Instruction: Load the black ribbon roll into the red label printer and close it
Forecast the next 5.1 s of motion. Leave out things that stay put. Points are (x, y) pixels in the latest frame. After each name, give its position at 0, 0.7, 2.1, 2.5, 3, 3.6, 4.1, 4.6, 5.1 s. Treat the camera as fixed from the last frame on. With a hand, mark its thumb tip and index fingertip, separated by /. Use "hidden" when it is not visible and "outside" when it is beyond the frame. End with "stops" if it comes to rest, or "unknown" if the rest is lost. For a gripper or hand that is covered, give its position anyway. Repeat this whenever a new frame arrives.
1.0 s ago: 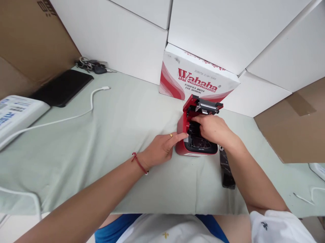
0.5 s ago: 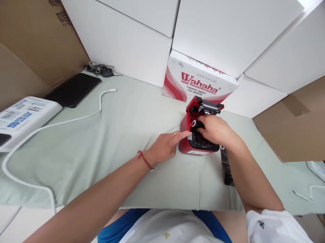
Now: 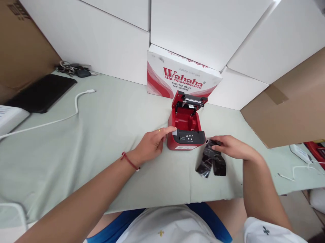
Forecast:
black ribbon roll: (209, 152) (195, 170) stops
black ribbon roll: (219, 162) (234, 149) (183, 125) (187, 125) (190, 137) (190, 136) (190, 137) (188, 136) (185, 124)
left hand: (158, 140)/(175, 130) (158, 140)/(175, 130) (160, 139)/(176, 130) (167, 103)/(166, 91) (170, 120)/(179, 126) (167, 129)/(178, 130) (164, 130)/(180, 133) (164, 135)/(178, 134) (163, 138)/(179, 132)
right hand: (212, 146)/(207, 145) (235, 146)/(227, 142) (194, 150)/(185, 144) (195, 151)/(188, 143) (197, 151)/(190, 143) (198, 150)/(189, 144) (197, 150)/(189, 144) (198, 151)/(189, 145) (193, 119)/(188, 120)

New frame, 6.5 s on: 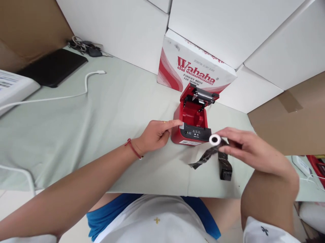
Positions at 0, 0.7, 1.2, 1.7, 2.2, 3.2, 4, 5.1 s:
black ribbon roll: (217, 143) (191, 116) (191, 119) (195, 120) (195, 131) (196, 131) (191, 120) (202, 154)
black ribbon roll: (225, 166) (225, 166) (225, 166) (225, 166) (225, 166) (225, 166) (225, 166) (225, 152)
left hand: (166, 132)/(184, 126) (167, 132)/(183, 125) (167, 132)/(182, 125) (185, 78)/(188, 74) (183, 112)/(189, 115) (168, 125)/(189, 124) (168, 133)/(188, 126) (155, 131)/(156, 134)
right hand: (218, 145)/(208, 140) (193, 117)/(189, 111) (194, 145)/(189, 136) (196, 148)/(193, 136) (198, 147)/(192, 137) (198, 147)/(193, 136) (196, 117)/(190, 116) (226, 146)/(222, 141)

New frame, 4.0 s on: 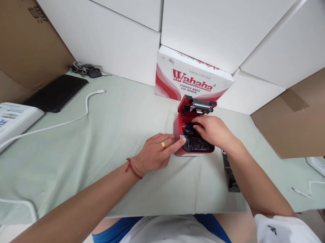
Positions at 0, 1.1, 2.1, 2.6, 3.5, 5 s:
black ribbon roll: (192, 131) (203, 168) stops
black ribbon roll: (230, 171) (231, 159) (194, 129) (192, 126) (196, 132) (197, 141)
left hand: (169, 147)/(189, 139) (156, 144)/(158, 147) (156, 144)/(159, 147) (156, 144)/(159, 148) (189, 123)/(189, 125) (172, 123)/(164, 131)
right hand: (197, 126)/(191, 125) (231, 152)/(227, 147) (198, 128)/(193, 124) (189, 124)/(185, 118) (202, 157)/(193, 145) (220, 113)/(224, 95)

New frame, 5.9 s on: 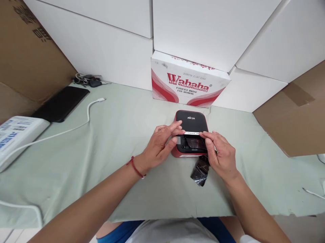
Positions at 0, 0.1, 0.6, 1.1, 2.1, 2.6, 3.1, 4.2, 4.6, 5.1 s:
black ribbon roll: (201, 169) (201, 169) (201, 169) (201, 169) (201, 169) (201, 169) (201, 169) (191, 129) (188, 134) (190, 131)
black ribbon roll: (194, 143) (194, 143) (193, 145) (193, 144) (188, 131) (192, 131) (231, 157) (230, 163) stops
left hand: (178, 138)/(184, 122) (180, 137)/(181, 119) (180, 139)/(169, 108) (180, 137)/(172, 110) (181, 138)/(178, 116) (181, 139)/(178, 116) (180, 138)/(179, 118) (180, 138)/(179, 119) (180, 138)/(178, 119) (179, 134)/(177, 122)
right hand: (206, 139)/(200, 134) (207, 140)/(200, 134) (199, 160)/(194, 149) (201, 159)/(194, 148) (198, 129)/(194, 127) (192, 130)/(191, 127) (231, 149)/(231, 148) (193, 128)/(191, 125) (188, 130)/(184, 128) (197, 158)/(193, 152)

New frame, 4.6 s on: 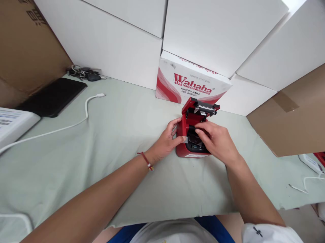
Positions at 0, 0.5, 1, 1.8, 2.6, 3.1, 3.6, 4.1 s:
black ribbon roll: (194, 134) (198, 132) (199, 133) (201, 144) (196, 133) (197, 132) (229, 148) (220, 155)
left hand: (187, 137)/(184, 120) (186, 134)/(183, 122) (192, 93)/(195, 97) (191, 135)/(193, 134) (191, 139)/(182, 109) (189, 139)/(185, 111) stops
right hand: (195, 130)/(190, 128) (203, 157)/(202, 151) (207, 158)/(202, 151) (208, 157)/(203, 152) (209, 157)/(204, 154) (198, 132)/(195, 128) (232, 148)/(229, 146) (232, 152)/(225, 145)

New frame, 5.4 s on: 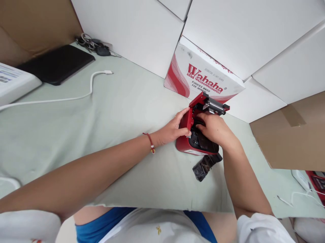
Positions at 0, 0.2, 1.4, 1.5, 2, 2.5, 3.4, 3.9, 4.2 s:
red label printer with black lid: (200, 129) (200, 129) (205, 129) (206, 130) (204, 130) (201, 130) (199, 129) (200, 129) hidden
black ribbon roll: (200, 126) (197, 129) (202, 128) (202, 129) (201, 143) (201, 143) (197, 124) (200, 127) (212, 131)
left hand: (191, 133)/(190, 108) (191, 133)/(191, 108) (206, 91)/(211, 96) (206, 102)/(210, 97) (196, 131)/(204, 119) (193, 135)/(188, 100) (191, 136)/(189, 102) (193, 134)/(192, 104) unknown
right hand: (199, 125)/(195, 119) (202, 138)/(197, 133) (205, 160)/(204, 150) (205, 160)/(204, 151) (205, 161)/(202, 151) (207, 160)/(202, 152) (197, 126)/(196, 118) (199, 129)/(198, 126) (214, 135)/(213, 131)

